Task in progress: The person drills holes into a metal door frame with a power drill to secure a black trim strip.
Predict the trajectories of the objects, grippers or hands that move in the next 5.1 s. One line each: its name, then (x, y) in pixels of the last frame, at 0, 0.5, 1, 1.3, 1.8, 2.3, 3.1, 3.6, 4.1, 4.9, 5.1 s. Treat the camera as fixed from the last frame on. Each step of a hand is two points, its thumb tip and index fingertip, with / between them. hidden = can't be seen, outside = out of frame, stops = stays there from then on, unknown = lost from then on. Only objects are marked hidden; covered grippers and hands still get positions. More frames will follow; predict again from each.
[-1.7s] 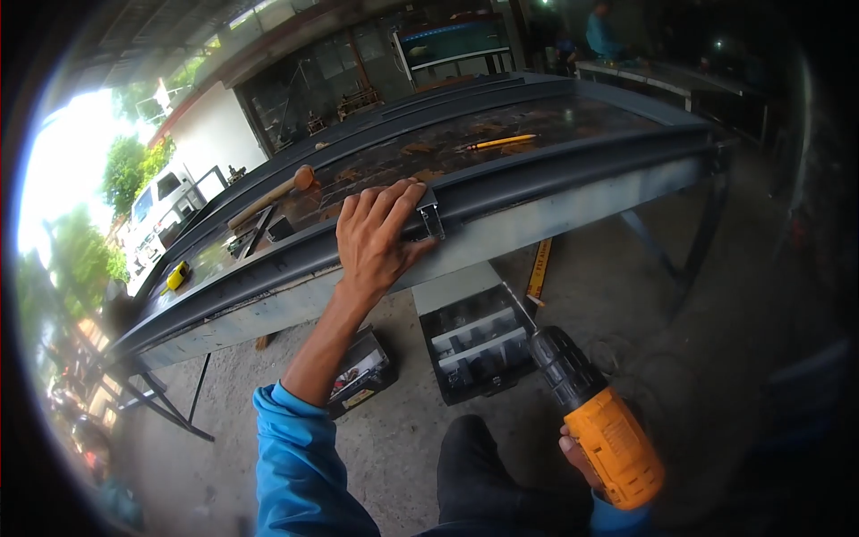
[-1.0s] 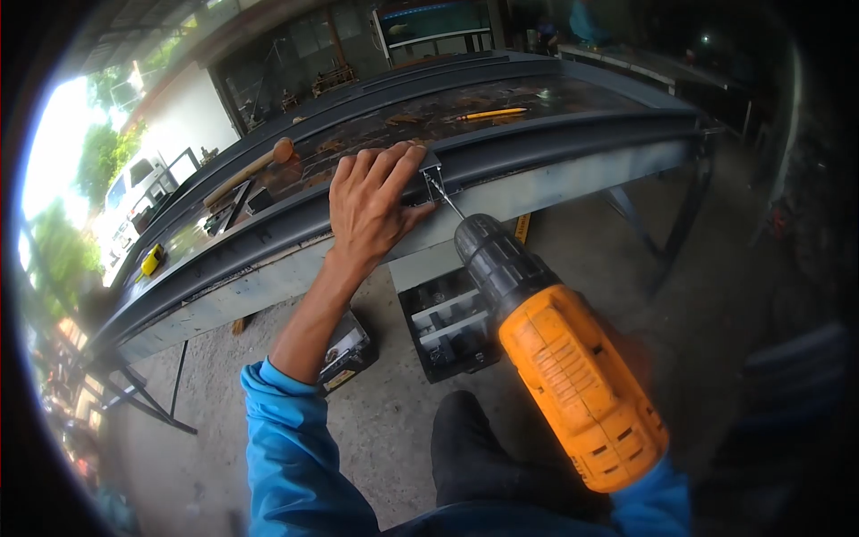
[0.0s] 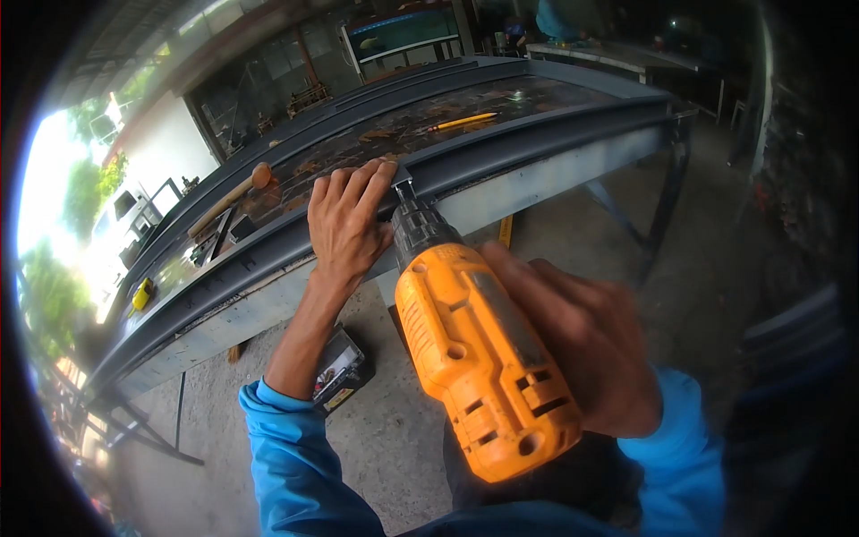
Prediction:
orange and black cordless drill: (472, 338) (471, 320) (474, 315) (476, 313) (479, 308) (466, 312) (473, 310) (484, 306) stops
left hand: (379, 218)/(388, 164) (384, 221)/(391, 165) (406, 211)/(391, 168) (396, 218)/(392, 165) (389, 216)/(389, 164) (391, 198)/(391, 163) (382, 212)/(389, 164) (394, 219)/(390, 164) (398, 219)/(391, 164) (389, 218)/(391, 164) (391, 218)/(390, 163)

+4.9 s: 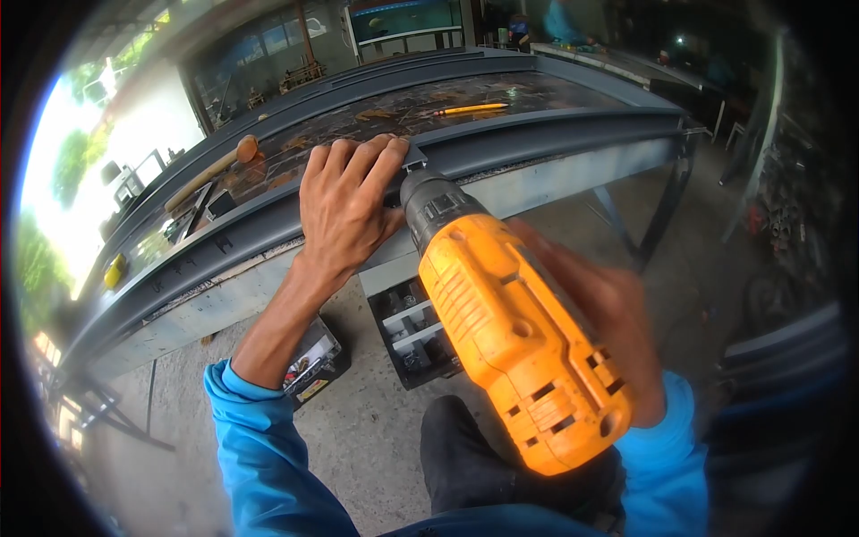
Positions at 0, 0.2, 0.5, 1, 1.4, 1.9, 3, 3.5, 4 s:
orange and black cordless drill: (511, 322) (514, 320) (515, 325) (542, 351) (583, 395) (573, 386) (544, 377) (505, 352) (501, 351)
left hand: (389, 205)/(401, 143) (392, 205)/(400, 142) (400, 206)/(401, 142) (405, 204)/(400, 146) (409, 207)/(400, 142) (407, 204)/(400, 142) (409, 204)/(399, 143) (415, 204)/(403, 142) (425, 208)/(402, 144)
right hand: (489, 345)/(509, 226) (488, 343)/(511, 226) (489, 356)/(511, 236) (509, 360)/(532, 256) (546, 393)/(576, 303) (540, 394)/(568, 305) (512, 379)/(545, 285) (504, 347)/(518, 263) (497, 347)/(515, 263)

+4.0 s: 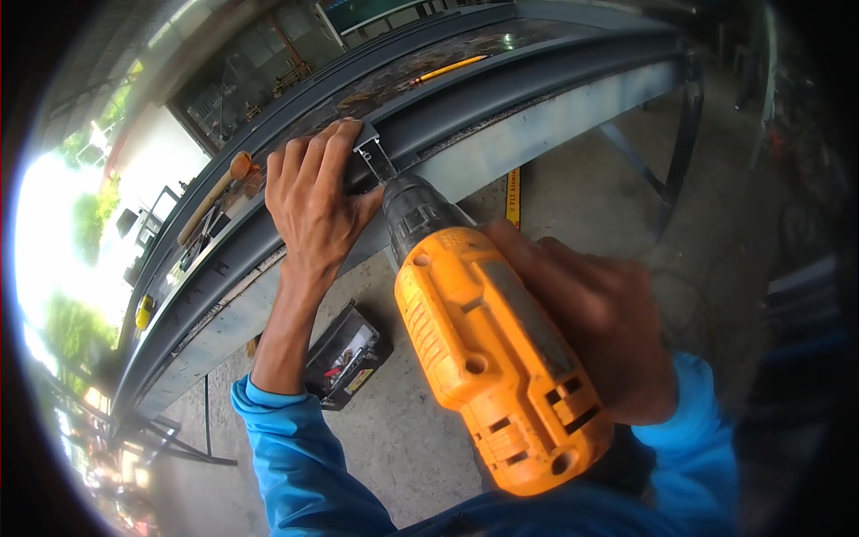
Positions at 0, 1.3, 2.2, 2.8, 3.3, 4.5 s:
orange and black cordless drill: (491, 338) (497, 337) (497, 336) (492, 331) (573, 425) (536, 284)
left hand: (400, 185)/(356, 125) (403, 188)/(354, 124) (406, 186)/(356, 123) (399, 182)/(355, 123) (383, 181)/(350, 121) (406, 184)/(317, 152)
right hand: (489, 333)/(494, 231) (486, 318)/(490, 224) (490, 309)/(488, 224) (479, 350)/(493, 231) (531, 445)/(558, 353) (510, 329)/(505, 306)

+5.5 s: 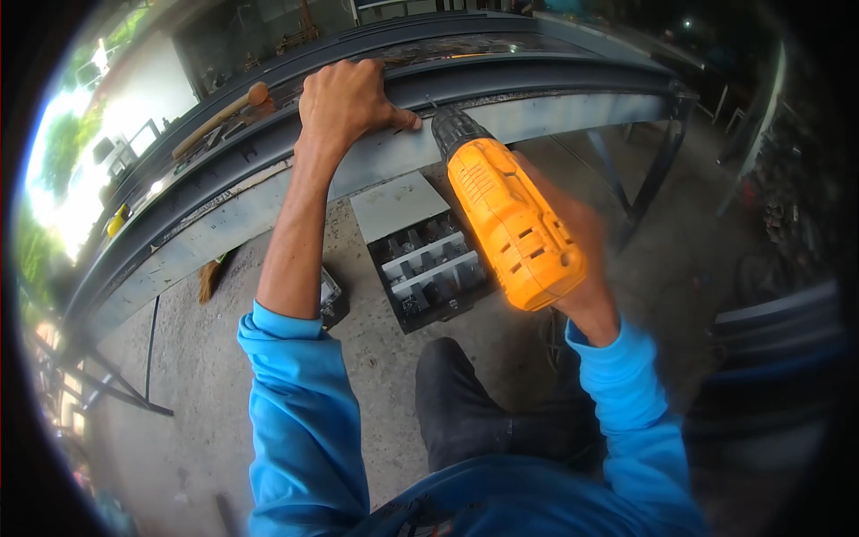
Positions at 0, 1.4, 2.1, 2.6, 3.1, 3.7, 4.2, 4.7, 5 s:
orange and black cordless drill: (510, 215) (513, 197) (519, 196) (514, 203) (511, 208) (513, 206) (528, 196) (529, 197) (496, 210)
right hand: (480, 243)/(511, 151) (489, 233)/(505, 131) (493, 221)/(509, 131) (492, 220)/(508, 137) (491, 230)/(506, 138) (496, 223)/(506, 134) (502, 225)/(512, 139) (499, 226)/(510, 139) (487, 229)/(500, 141)

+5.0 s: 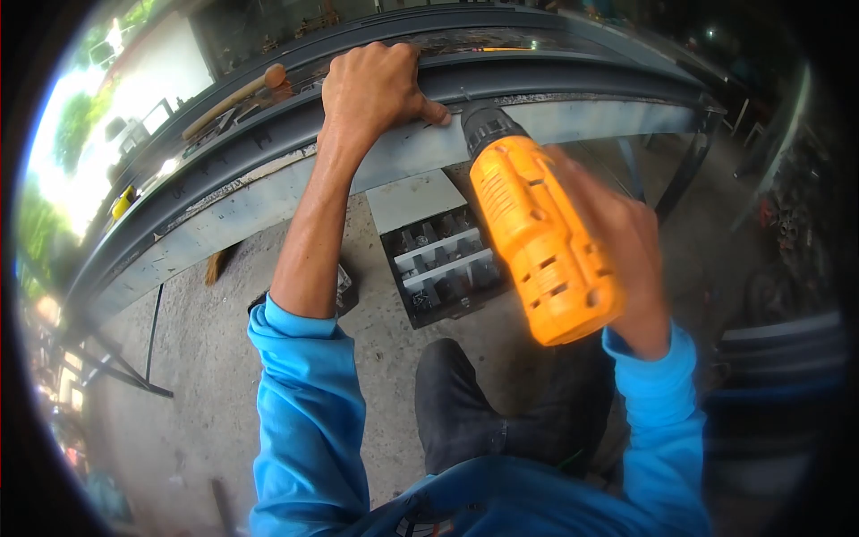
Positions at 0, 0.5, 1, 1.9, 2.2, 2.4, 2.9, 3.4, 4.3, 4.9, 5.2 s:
orange and black cordless drill: (538, 226) (562, 228) (555, 229) (568, 220) (548, 227) (568, 218) (554, 228) (584, 213) (568, 220) (555, 224) (556, 225)
right hand: (527, 245)/(549, 150) (529, 253)/(553, 170) (526, 250)/(555, 162) (546, 237)/(567, 145) (548, 237)/(562, 146) (553, 236)/(573, 143) (558, 233)/(566, 144) (590, 208)/(578, 135) (575, 216)/(568, 135) (577, 211)/(561, 133) (569, 224)/(566, 138)

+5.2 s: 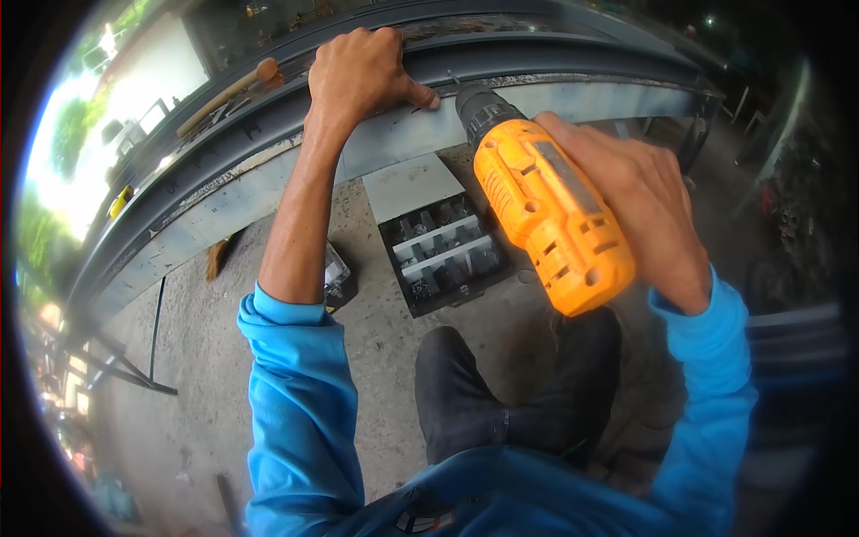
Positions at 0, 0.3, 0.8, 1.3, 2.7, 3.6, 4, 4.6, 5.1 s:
orange and black cordless drill: (545, 204) (547, 202) (552, 200) (549, 202) (574, 189) (551, 197) (554, 146) (615, 155) (599, 142)
left hand: (429, 107)/(386, 70) (428, 108)/(386, 71) (430, 106)/(387, 68) (433, 107)/(387, 66) (429, 101)/(381, 70) (425, 102)/(375, 75) (426, 100)/(370, 76) (451, 99)/(395, 29) (452, 96)/(387, 58)
right hand: (559, 204)/(551, 114) (554, 207)/(552, 113) (553, 209)/(551, 110) (555, 203)/(551, 114) (576, 183)/(555, 111) (569, 202)/(549, 118) (538, 184)/(541, 117) (576, 201)/(572, 153) (557, 193)/(550, 151)

